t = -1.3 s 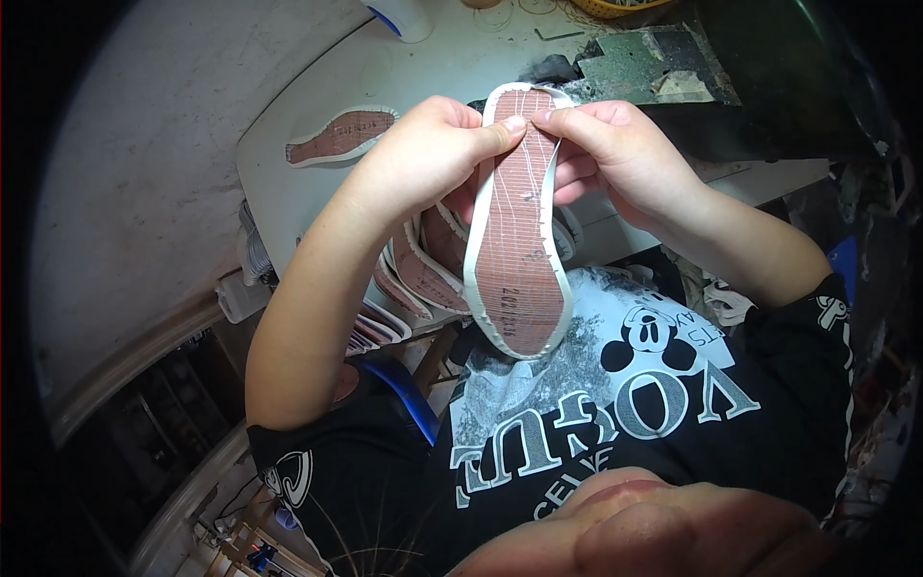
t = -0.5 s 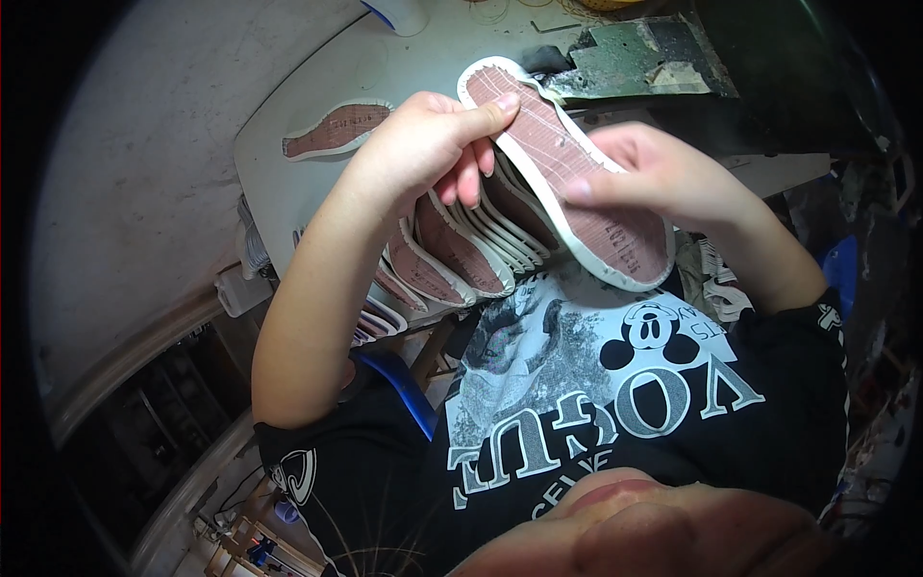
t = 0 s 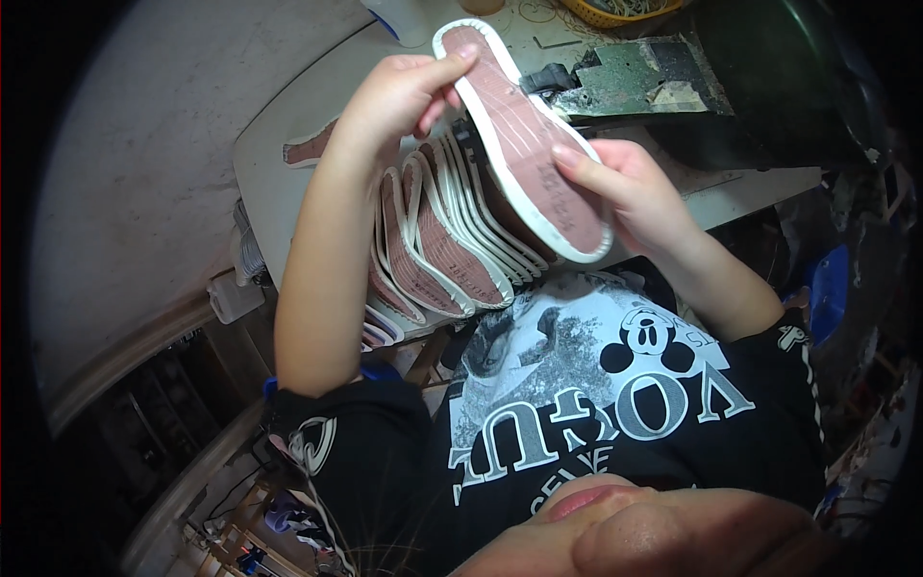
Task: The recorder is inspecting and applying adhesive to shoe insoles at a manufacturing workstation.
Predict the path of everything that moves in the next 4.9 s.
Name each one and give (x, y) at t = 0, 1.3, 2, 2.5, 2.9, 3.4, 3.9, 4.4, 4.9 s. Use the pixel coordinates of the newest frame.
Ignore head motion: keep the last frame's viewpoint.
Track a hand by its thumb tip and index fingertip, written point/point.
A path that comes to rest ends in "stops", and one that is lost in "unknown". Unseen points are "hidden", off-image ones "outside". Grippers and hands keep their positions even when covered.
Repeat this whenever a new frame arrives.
pink insole with white edging: (522, 141) (461, 209) (466, 211) (469, 205) (465, 205) (487, 175) (530, 182) (488, 135) (437, 238)
left hand: (471, 54)/(455, 103) (457, 191)/(434, 152) (469, 196)/(446, 169) (494, 194)/(464, 155) (460, 176)/(426, 136) (485, 153)/(454, 120) (486, 107)/(458, 110) (432, 61)/(426, 76) (310, 282)/(300, 291)
right hand: (553, 164)/(531, 181) (526, 219)/(536, 209) (529, 223)/(534, 210) (530, 236)/(548, 219) (531, 209)/(552, 196) (547, 173)/(558, 174) (581, 247)/(545, 253) (534, 176)/(503, 199) (507, 292)/(541, 276)

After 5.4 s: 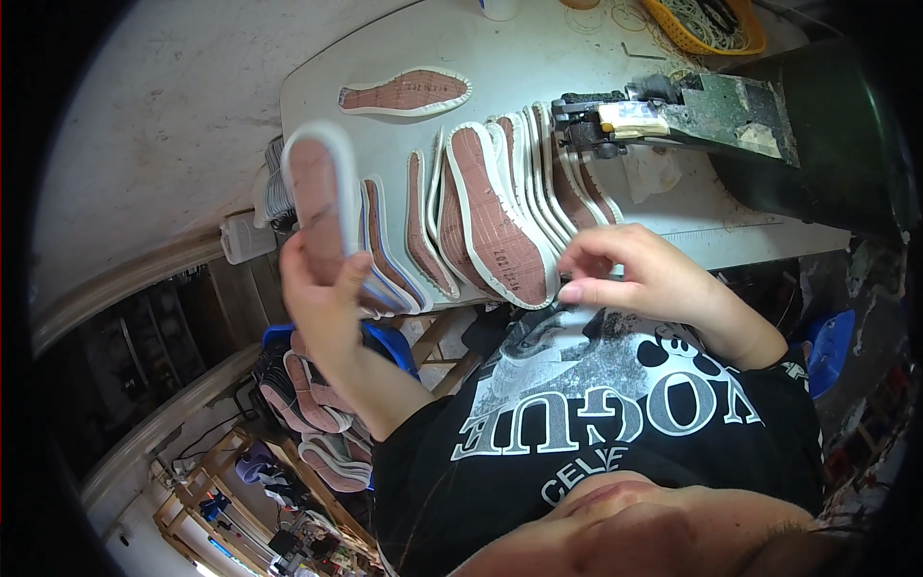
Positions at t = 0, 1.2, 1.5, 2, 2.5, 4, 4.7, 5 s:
pink insole with white edging and chalk marks: (326, 216) (594, 153) (623, 132) (622, 121) (614, 116) (552, 156) (623, 178) (613, 155)
left hand: (368, 250)/(318, 229) (578, 109)/(558, 81) (592, 75)/(569, 63) (586, 53)/(565, 54) (565, 30)/(521, 20) (571, 117)/(524, 127) (609, 141)/(564, 159) (589, 112)/(555, 133)
right hand: (567, 306)/(569, 268) (639, 232)/(607, 226) (638, 204)/(604, 190) (631, 222)/(607, 218) (615, 188)/(581, 200) (631, 123)/(601, 141) (630, 158)/(604, 160) (613, 240)/(596, 239)

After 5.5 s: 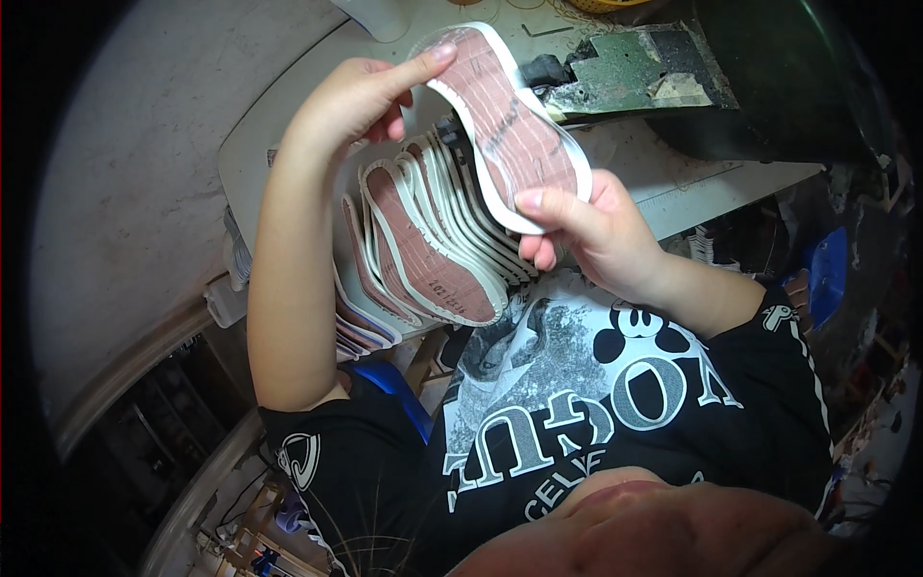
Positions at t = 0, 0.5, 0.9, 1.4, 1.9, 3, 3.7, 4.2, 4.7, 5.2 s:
pink insole with white edging and chalk marks: (505, 127) (495, 111) (496, 130) (454, 218) (558, 190) (486, 208) (471, 217) (490, 217) stops
left hand: (449, 65)/(407, 99) (493, 106)/(467, 64) (493, 118)/(453, 115) (498, 145)/(456, 175) (524, 126)/(471, 194) (489, 203)/(489, 184) (475, 206)/(471, 165) (489, 207)/(478, 153) (502, 204)/(487, 159) (447, 162)/(446, 136)
right hand: (525, 201)/(513, 220) (524, 144)/(501, 176) (540, 132)/(512, 176) (535, 130)/(516, 172) (589, 238)/(568, 242) (547, 203)/(559, 194) (535, 202)/(542, 205) (544, 189)/(554, 182) (544, 197)/(563, 179) (570, 248)/(557, 191)

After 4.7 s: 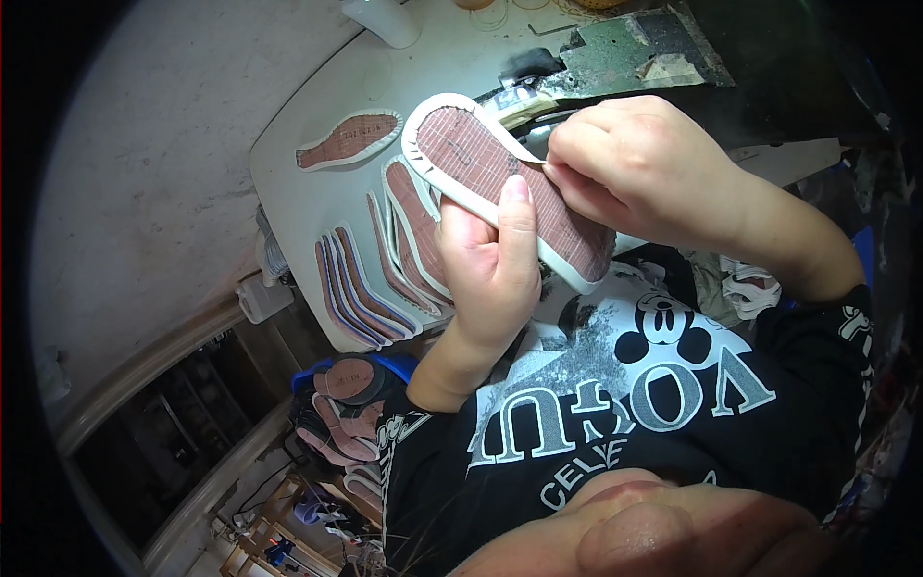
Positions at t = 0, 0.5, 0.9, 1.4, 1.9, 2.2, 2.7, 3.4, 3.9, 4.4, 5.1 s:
pink insole with white edging and chalk marks: (511, 193) (509, 201) (545, 172) (471, 201) (468, 308) (422, 333) (392, 281) stops
pink insole with white edging, stamped 16: (327, 296) (327, 296) (327, 296) (327, 296) (327, 296) (327, 296) (330, 301) (334, 309) (352, 283) (536, 231) (471, 191)
left hand: (521, 192)/(506, 151) (469, 153)/(467, 130) (495, 102)/(499, 123) (431, 115)/(462, 120) (468, 237)/(505, 258) (420, 299)/(477, 269) (331, 229)/(311, 224) (325, 290)/(310, 301) (334, 256)/(335, 226) (519, 210)/(527, 174) (479, 144)/(467, 123)
right hand: (562, 186)/(581, 169) (587, 235)/(575, 180) (599, 236)/(574, 227) (515, 326)/(542, 290) (528, 339)/(555, 321) (569, 249)/(580, 271) (560, 244)/(555, 250) (536, 255)/(518, 225) (496, 289)/(463, 237) (584, 261)/(535, 251) (549, 263)/(535, 248)

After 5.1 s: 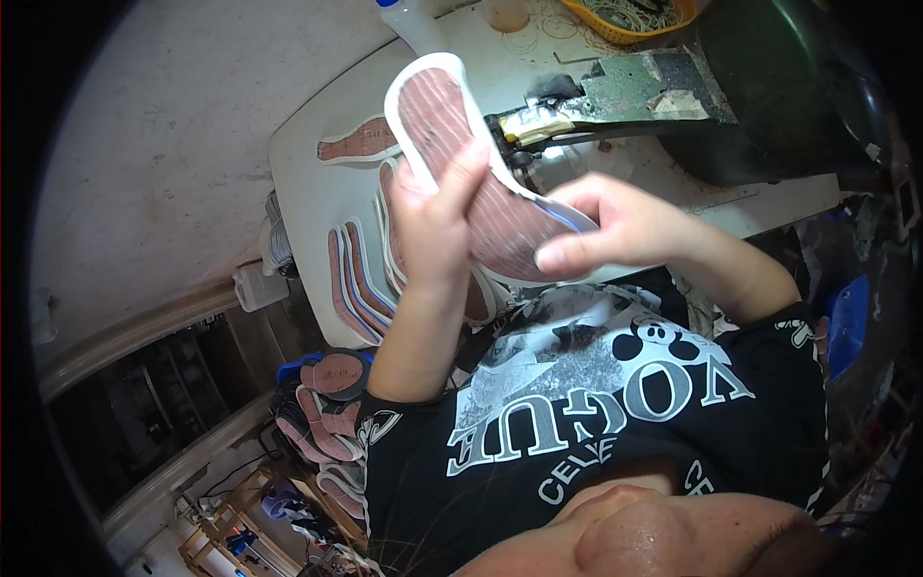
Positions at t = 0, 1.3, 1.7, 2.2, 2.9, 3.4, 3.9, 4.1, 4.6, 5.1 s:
pink insole with white edging, stamped 16: (476, 180) (522, 142) (511, 144) (508, 141) (487, 153) (476, 158) (505, 200) (528, 194) (532, 171) (535, 161)
left hand: (488, 147)/(479, 130) (494, 72)/(487, 93) (510, 138)/(513, 94) (514, 136)/(501, 124) (499, 141)/(482, 137) (493, 131)/(480, 136) (516, 144)/(501, 174) (527, 137)/(508, 183) (514, 135)/(499, 164) (497, 97)/(476, 138)
right hand: (539, 259)/(528, 249) (557, 221)/(535, 231) (537, 191)/(507, 206) (560, 177)/(517, 188) (562, 147)/(523, 168) (549, 125)/(522, 149) (537, 129)/(520, 147) (533, 175)/(526, 181) (544, 241)/(538, 237) (560, 241)/(549, 254)

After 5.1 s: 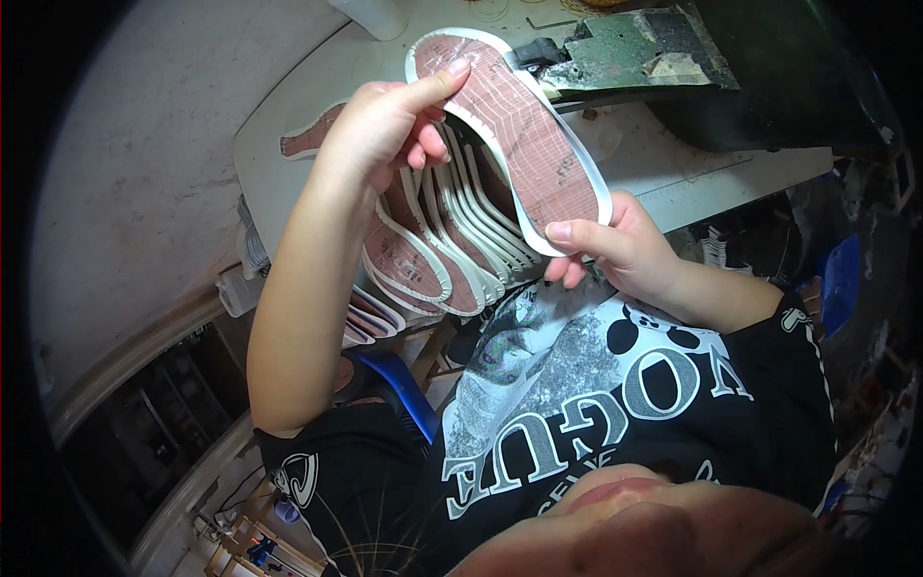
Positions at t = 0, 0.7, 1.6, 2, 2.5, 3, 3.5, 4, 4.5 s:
pink insole with white edging, stamped 16: (515, 141) (496, 94) (427, 174) (488, 203) (533, 175) (434, 156) (356, 238) (369, 252) hidden
pink insole with white and blue edging: (324, 307) (324, 307) hidden hidden hidden hidden (332, 279) (280, 281) (432, 179)
left hand: (464, 71)/(444, 120) (484, 108)/(491, 53) (499, 117)/(471, 137) (500, 115)/(471, 162) (496, 98)/(434, 171) (400, 70)/(414, 114) (331, 275)/(317, 290) (308, 293)/(281, 295) (411, 172)/(409, 125)
right hand: (551, 232)/(539, 245) (518, 130)/(492, 158) (532, 101)/(501, 136) (540, 110)/(516, 145) (605, 237)/(582, 241) (472, 256)/(489, 256) (439, 322)/(467, 305) (467, 298)/(441, 223) (532, 246)/(472, 210)

